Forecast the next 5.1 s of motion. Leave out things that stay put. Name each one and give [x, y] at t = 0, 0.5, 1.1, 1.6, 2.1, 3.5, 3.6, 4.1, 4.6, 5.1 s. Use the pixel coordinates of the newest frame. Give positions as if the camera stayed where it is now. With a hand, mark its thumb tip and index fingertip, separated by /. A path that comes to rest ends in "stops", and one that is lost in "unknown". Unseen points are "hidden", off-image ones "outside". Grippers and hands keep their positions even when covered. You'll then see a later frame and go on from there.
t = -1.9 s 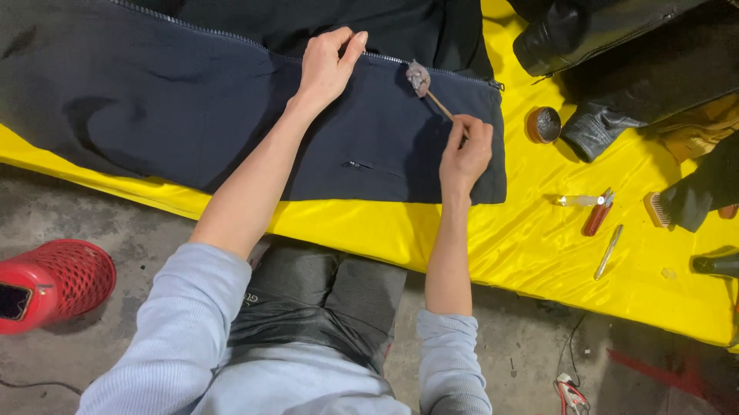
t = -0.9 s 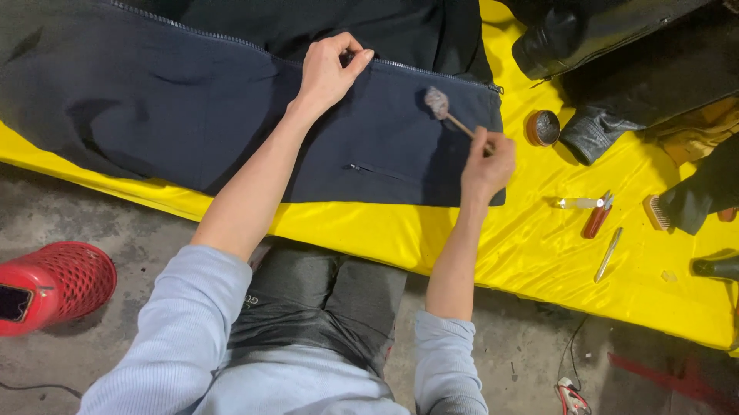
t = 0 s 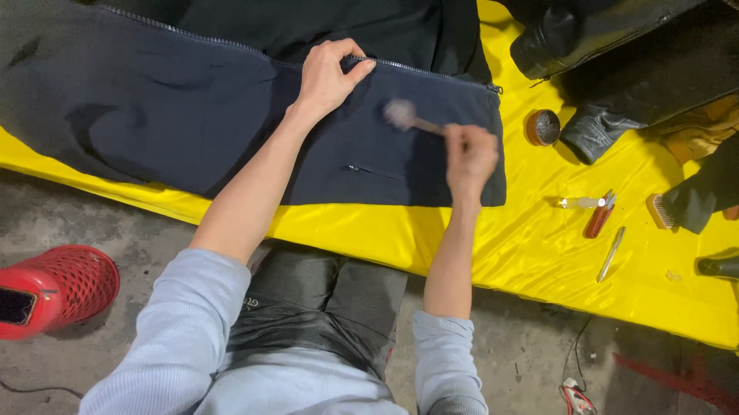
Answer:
wooden stick with gray cloth swab tip: [420, 123] [434, 108] [481, 124] [448, 121] [438, 137] [451, 174] [392, 168] [429, 181] [441, 194] [452, 166]
right hand: [450, 126]/[451, 140] [468, 120]/[467, 128] [503, 138]/[503, 144] [476, 131]/[474, 140] [467, 157]/[462, 157] [443, 210]/[447, 200] [400, 209]/[403, 196] [427, 217]/[430, 206] [428, 230]/[435, 214] [440, 194]/[449, 183]

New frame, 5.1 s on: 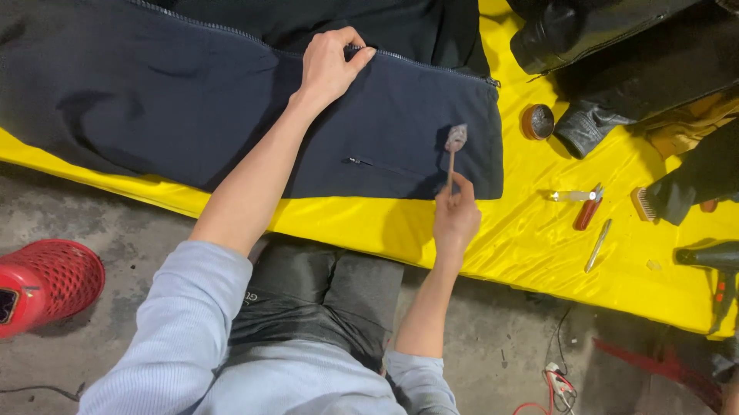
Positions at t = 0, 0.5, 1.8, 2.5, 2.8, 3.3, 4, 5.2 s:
wooden stick with gray cloth swab tip: [451, 158] [438, 126] [450, 135] [553, 145] [538, 146] stops
small clear spray bottle with white top: [574, 196] [574, 196] [574, 196] [574, 196] [574, 196] [578, 188] [419, 92] [416, 106]
right hand: [440, 187]/[449, 175] [430, 158]/[437, 144] [443, 167]/[448, 152] [545, 164]/[550, 156] [553, 164]/[567, 158] [585, 187]/[585, 189] [427, 92]/[431, 61] [408, 98]/[413, 85]

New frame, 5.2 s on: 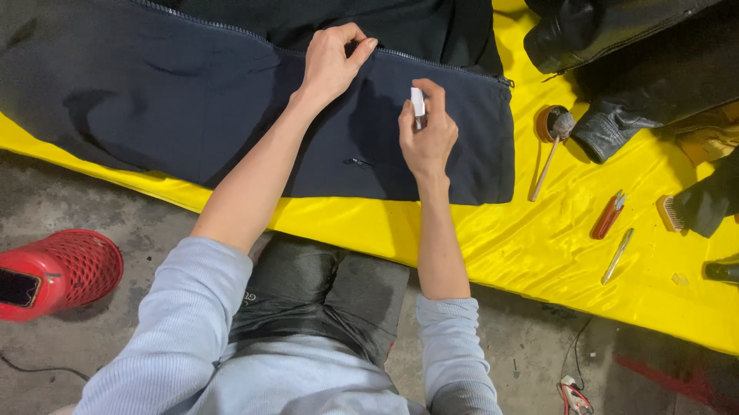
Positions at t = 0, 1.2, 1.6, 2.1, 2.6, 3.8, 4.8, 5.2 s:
small clear spray bottle with white top: [418, 110] [399, 131] [478, 155] [394, 136] [488, 102] [487, 155] [599, 211] [588, 208]
right hand: [412, 101]/[417, 87] [398, 119]/[398, 108] [467, 141]/[471, 132] [384, 128]/[386, 113] [477, 94]/[485, 83] [493, 143]/[501, 133] [592, 192]/[642, 204] [581, 177]/[604, 181]

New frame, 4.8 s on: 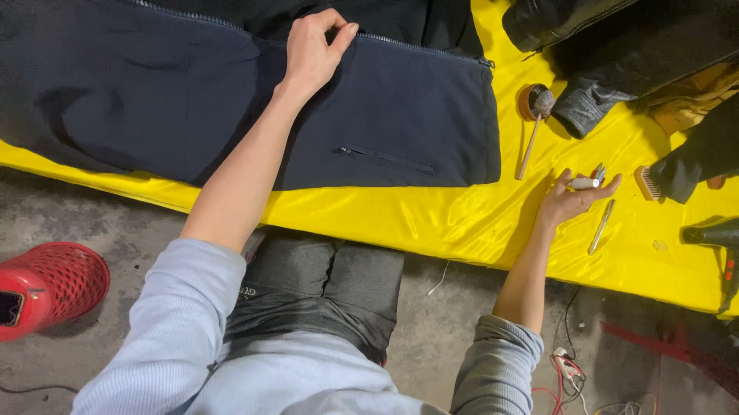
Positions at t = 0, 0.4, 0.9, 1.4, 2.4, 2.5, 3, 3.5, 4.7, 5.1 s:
wooden stick with gray cloth swab tip: [535, 130] [535, 130] [557, 114] [383, 54] [415, 66] [376, 113] [399, 112] [451, 87] [368, 120] [364, 116]
left hand: [355, 24]/[349, 37] [357, 24]/[350, 38] [357, 23]/[349, 38] [350, 15]/[338, 38] [343, 0]/[343, 44] outside/[351, 39] [345, 4]/[344, 41] [360, 33]/[353, 39] stops
right hand: [574, 167]/[621, 175] [563, 152]/[585, 154] [552, 139]/[551, 137] [417, 73]/[412, 71] [442, 89]/[436, 86] [414, 108]/[407, 109] [431, 111]/[424, 113] [476, 102]/[469, 100] [407, 106]/[400, 109] [404, 103]/[397, 105]

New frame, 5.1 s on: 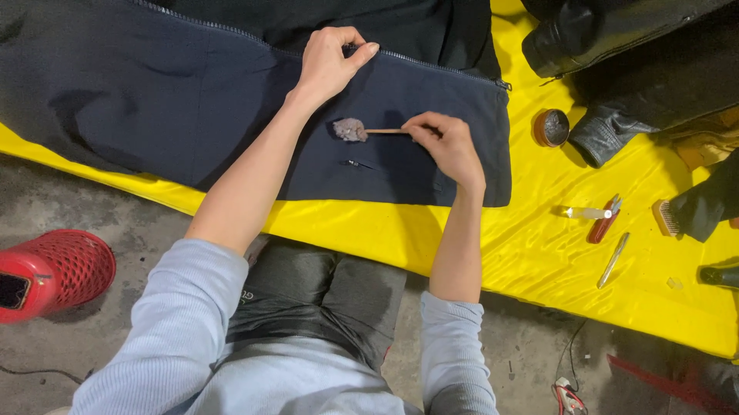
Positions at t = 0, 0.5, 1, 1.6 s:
wooden stick with gray cloth swab tip: [374, 131] [424, 97] [422, 154] [485, 116]
left hand: [377, 45]/[366, 57] [361, 17]/[364, 60] [377, 37]/[360, 60] [374, 45]/[365, 56]
right hand: [416, 122]/[409, 123] [452, 113]/[444, 114] [463, 143]/[455, 144] [510, 132]/[505, 129]

